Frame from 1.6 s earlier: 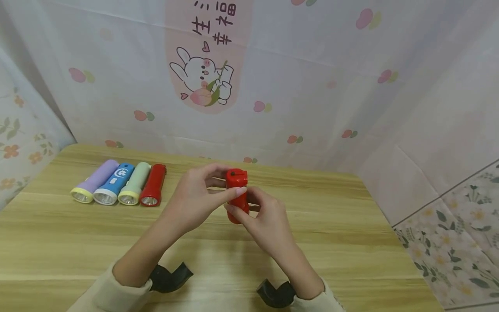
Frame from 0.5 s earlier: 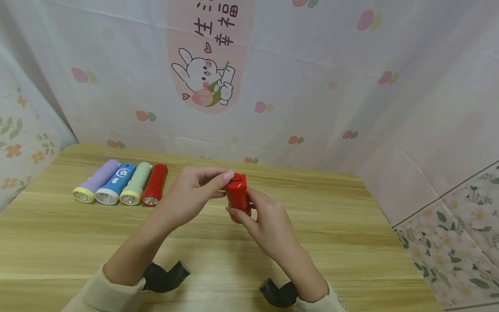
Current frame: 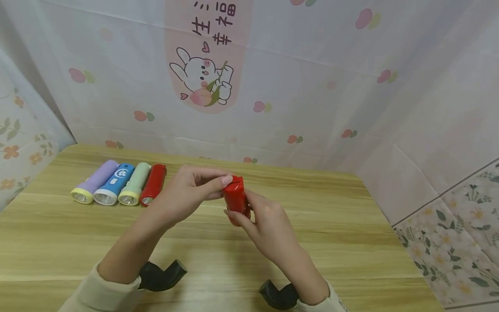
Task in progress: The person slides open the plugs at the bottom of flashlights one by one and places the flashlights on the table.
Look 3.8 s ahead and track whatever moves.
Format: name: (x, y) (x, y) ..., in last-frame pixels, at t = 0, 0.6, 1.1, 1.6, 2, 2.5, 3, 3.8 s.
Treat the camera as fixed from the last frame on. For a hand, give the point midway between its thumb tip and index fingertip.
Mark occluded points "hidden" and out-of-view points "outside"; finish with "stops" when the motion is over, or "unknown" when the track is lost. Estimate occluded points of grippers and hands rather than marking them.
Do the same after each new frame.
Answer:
right hand: (233, 208) (231, 211) (232, 212) (231, 214) (230, 212) (233, 213) (232, 215) (231, 220)

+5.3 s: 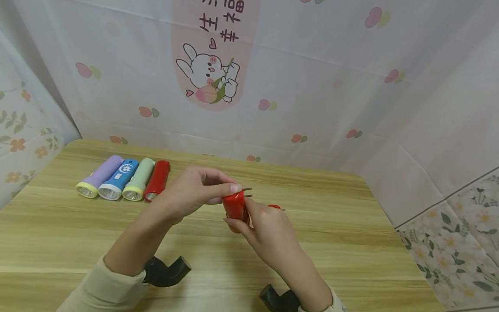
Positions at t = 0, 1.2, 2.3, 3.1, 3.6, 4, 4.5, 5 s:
plain red flashlight: (236, 209) (242, 206) (254, 224) (255, 227) (258, 227) (259, 226) stops
left hand: (240, 191) (245, 187) (256, 205) (257, 212) (258, 214) (259, 214) (260, 212) (257, 210)
right hand: (235, 220) (237, 219) (252, 235) (253, 239) (255, 237) stops

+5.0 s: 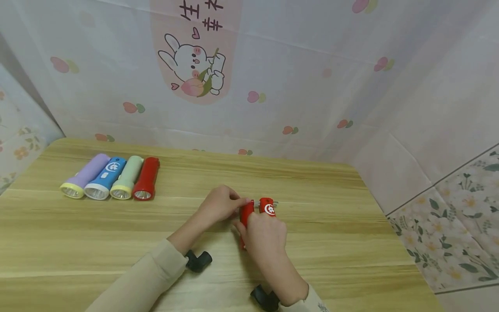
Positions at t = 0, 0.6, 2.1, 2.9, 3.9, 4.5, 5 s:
plain red flashlight: (247, 223) (245, 240) stops
plain red flashlight: (147, 179) (147, 179) (149, 181) (152, 179) (151, 179) (163, 172) (186, 179)
left hand: (248, 204) (206, 179) (155, 168) (156, 168) unknown
right hand: (247, 229) (226, 221) (154, 200) (151, 184) (147, 188) (160, 176) (185, 183)

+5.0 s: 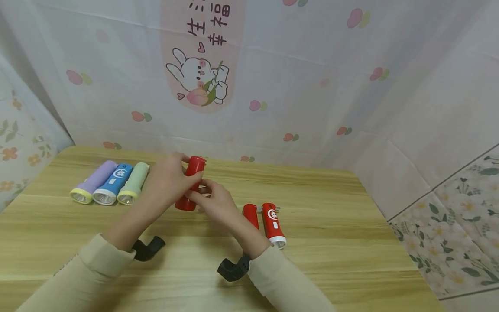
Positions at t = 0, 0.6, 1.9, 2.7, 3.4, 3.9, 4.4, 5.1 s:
plain red flashlight: (191, 183) (216, 191) (225, 194) (228, 189) (226, 189) (225, 191) stops
left hand: (196, 170) (221, 175) (231, 177) (227, 166) (220, 167) (220, 170) (222, 172) (222, 173)
right hand: (190, 187) (211, 197) (220, 201) stops

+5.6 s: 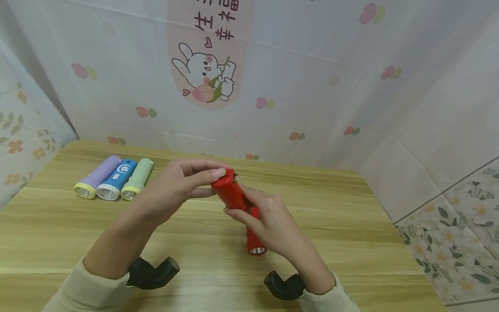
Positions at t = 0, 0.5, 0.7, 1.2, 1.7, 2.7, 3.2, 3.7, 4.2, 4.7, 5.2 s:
left hand: (229, 172) (230, 173) (230, 174) (230, 176) (230, 177) (229, 179) (230, 181) (230, 182) (230, 182) (231, 178) (228, 176)
right hand: (228, 201) (228, 202) (228, 203) (227, 207) (228, 209) (226, 211) (225, 212) (224, 214) (224, 213) (226, 209) (222, 208)

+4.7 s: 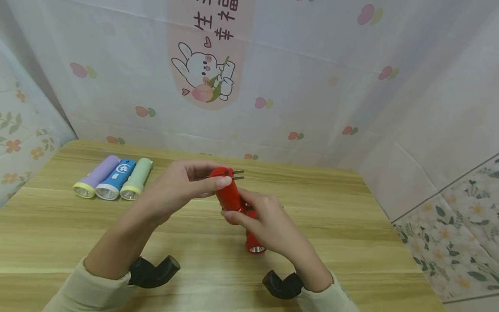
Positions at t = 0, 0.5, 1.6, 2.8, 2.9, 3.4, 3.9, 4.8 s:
plain red flashlight: (228, 194) (224, 192) (220, 210) (227, 222) (227, 222) (231, 223) (233, 224) (231, 228)
left hand: (231, 177) (228, 176) (224, 188) (231, 207) (232, 208) (236, 211) stops
right hand: (226, 208) (222, 207) (222, 236) (224, 245) (224, 245) (227, 244) (229, 244) (234, 234)

